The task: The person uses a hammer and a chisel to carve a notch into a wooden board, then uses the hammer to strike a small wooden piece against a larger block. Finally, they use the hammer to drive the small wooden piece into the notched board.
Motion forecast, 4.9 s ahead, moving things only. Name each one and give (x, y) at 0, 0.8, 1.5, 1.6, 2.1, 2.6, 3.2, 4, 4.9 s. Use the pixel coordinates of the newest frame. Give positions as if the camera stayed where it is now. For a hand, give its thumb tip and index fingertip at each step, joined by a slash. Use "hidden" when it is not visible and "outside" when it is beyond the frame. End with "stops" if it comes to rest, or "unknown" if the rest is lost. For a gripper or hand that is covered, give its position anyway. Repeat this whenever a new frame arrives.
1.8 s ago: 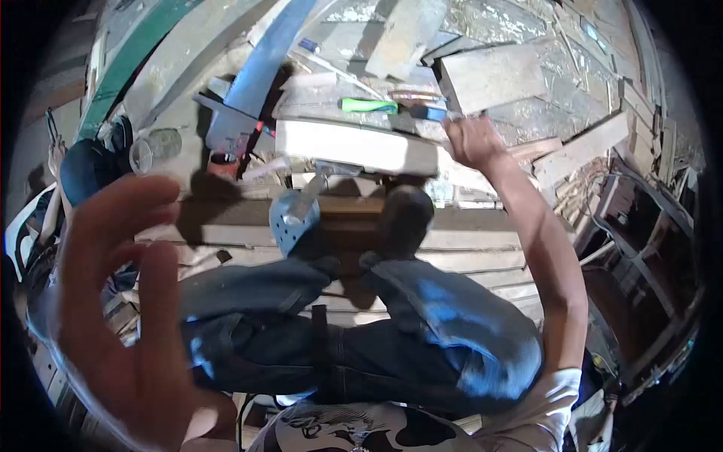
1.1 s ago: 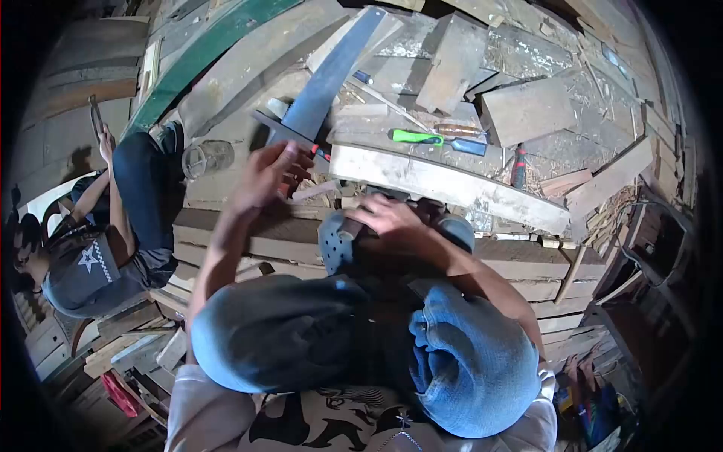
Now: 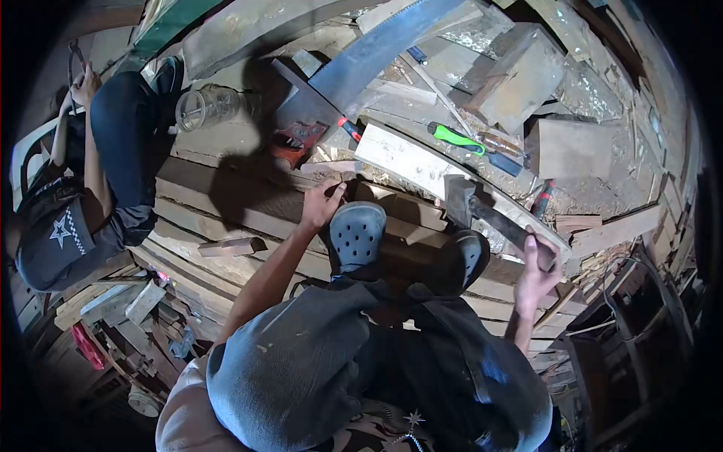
hatchet-style hammer with dark handle: (480, 210) (487, 222) (498, 229) (500, 229) (522, 223) (549, 253) (550, 257) (515, 242) (517, 228)
long pale curved wooden board: (452, 181) (452, 181) (452, 181) (452, 181) (462, 188) (463, 212) (474, 215) (471, 224) (471, 224)
left hand: (341, 186)/(340, 185) (344, 186)/(340, 181) (354, 177)/(346, 163) (364, 172)/(353, 141) (364, 167)/(375, 130) (375, 203)/(377, 156) (392, 181)/(379, 161) (382, 191)/(361, 182) (375, 172)/(360, 175)
right hand: (532, 239)/(536, 235) (494, 240)/(507, 243) (494, 241)/(502, 246) (496, 241)/(503, 247) (513, 240)/(518, 251) (510, 269)/(519, 267) (525, 271)/(541, 254) (510, 252)/(519, 247) (509, 244)/(523, 239)

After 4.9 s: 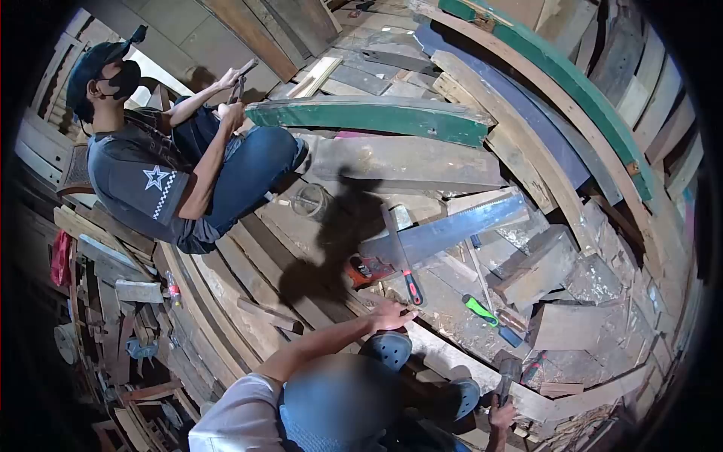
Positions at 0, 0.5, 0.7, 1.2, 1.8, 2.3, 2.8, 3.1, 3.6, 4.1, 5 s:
left hand: (419, 314)/(404, 314) (416, 313)/(401, 313) (416, 313)/(403, 312) (419, 318)/(413, 315) (429, 370)/(421, 365) stops

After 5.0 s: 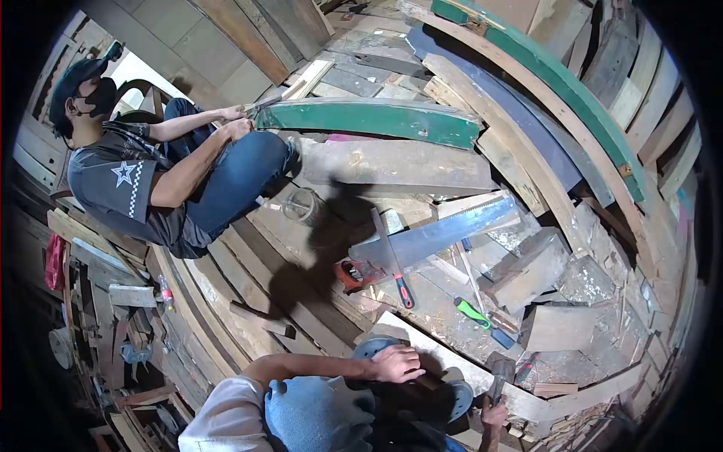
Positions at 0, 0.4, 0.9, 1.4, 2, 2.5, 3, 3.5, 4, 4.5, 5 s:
left hand: (422, 373)/(414, 368) (421, 373)/(414, 368) (422, 374)/(414, 368) (421, 373)/(413, 368) (422, 374)/(414, 367) (422, 374)/(415, 367) (422, 373)/(414, 368) (422, 373)/(415, 367) (419, 362)/(412, 358) (323, 232)/(303, 224) (412, 349)/(410, 347)

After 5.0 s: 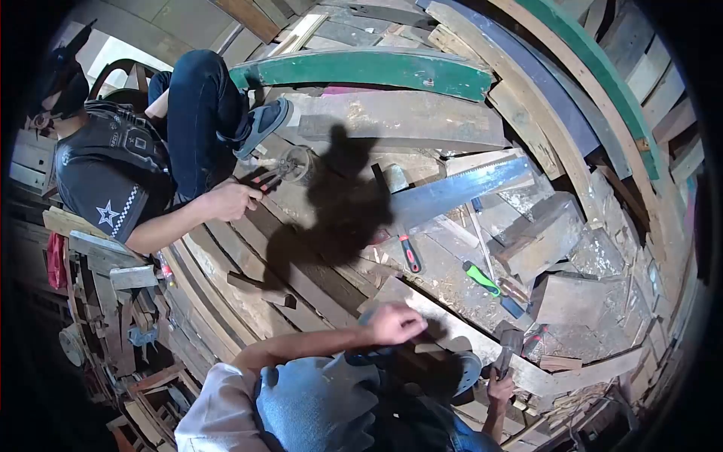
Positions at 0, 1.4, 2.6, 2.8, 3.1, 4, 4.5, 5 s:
hatchet-style hammer with dark handle: (507, 353) (507, 353) (512, 349) (512, 352) (512, 354) (505, 367) stops
left hand: (420, 323)/(417, 319) (426, 346)/(420, 339) (435, 336)/(432, 332) stops
right hand: (493, 371)/(511, 368) (491, 371)/(512, 367) (494, 368)/(506, 368) (493, 370)/(505, 369) (492, 374)/(501, 371) (478, 393)/(486, 383) (481, 393)/(487, 381) (483, 397)/(485, 388)

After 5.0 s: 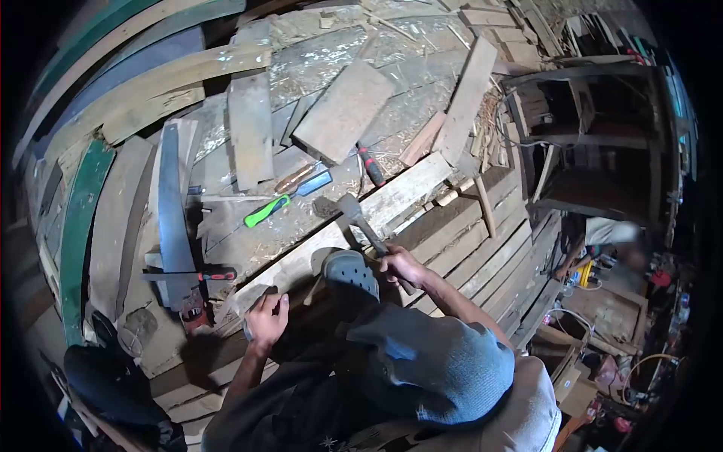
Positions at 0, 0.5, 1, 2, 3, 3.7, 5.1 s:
hatchet-style hammer with dark handle: (361, 224) (377, 222) (368, 225) (363, 229) (398, 239) (433, 283) (310, 195)
small thin wooden piece: (300, 115) (300, 115) (300, 115) (300, 115) (300, 115) (271, 56) (239, 146)
left hand: (284, 297)/(280, 300) (283, 298)/(278, 300) (282, 299)/(277, 301) (290, 306)/(262, 257) (279, 151)/(277, 138) (297, 93)/(296, 82) (228, 162)/(219, 151)
right hand: (381, 266)/(375, 257) (382, 258)/(387, 260) (376, 261)/(380, 263) (376, 265)/(381, 266) (400, 282)/(407, 283) (429, 318)/(432, 317) (322, 235)/(331, 247)

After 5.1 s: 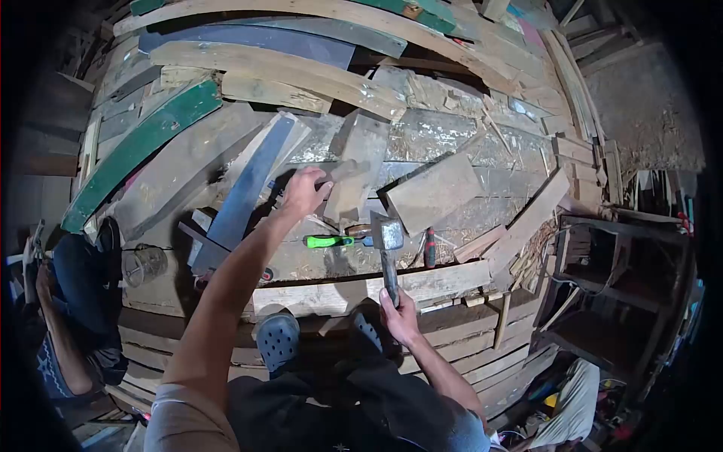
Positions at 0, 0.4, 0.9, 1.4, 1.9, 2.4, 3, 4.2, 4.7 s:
hatchet-style hammer with dark handle: (387, 255) (393, 249) (382, 211) (405, 202) (391, 214) (384, 213) (374, 200) (379, 195) (380, 203)
small thin wooden piece: (337, 174) (354, 194) (352, 192) (354, 193) (355, 192) (349, 182) (360, 193) stops
left hand: (328, 187)/(323, 171) (340, 200)/(344, 187) (339, 203)/(341, 197) (340, 202)/(343, 193) (342, 203)/(343, 192) (342, 204)/(343, 196) (343, 204)/(352, 191) (351, 199)/(349, 199) (345, 199)/(348, 201)
right hand: (382, 292)/(382, 304) (389, 284)/(387, 294) (377, 247)/(379, 251) (389, 244)/(386, 256) (384, 249)/(387, 265) (384, 245)/(385, 264) (372, 232)/(377, 250) (379, 227)/(383, 249) (379, 235)/(384, 257)

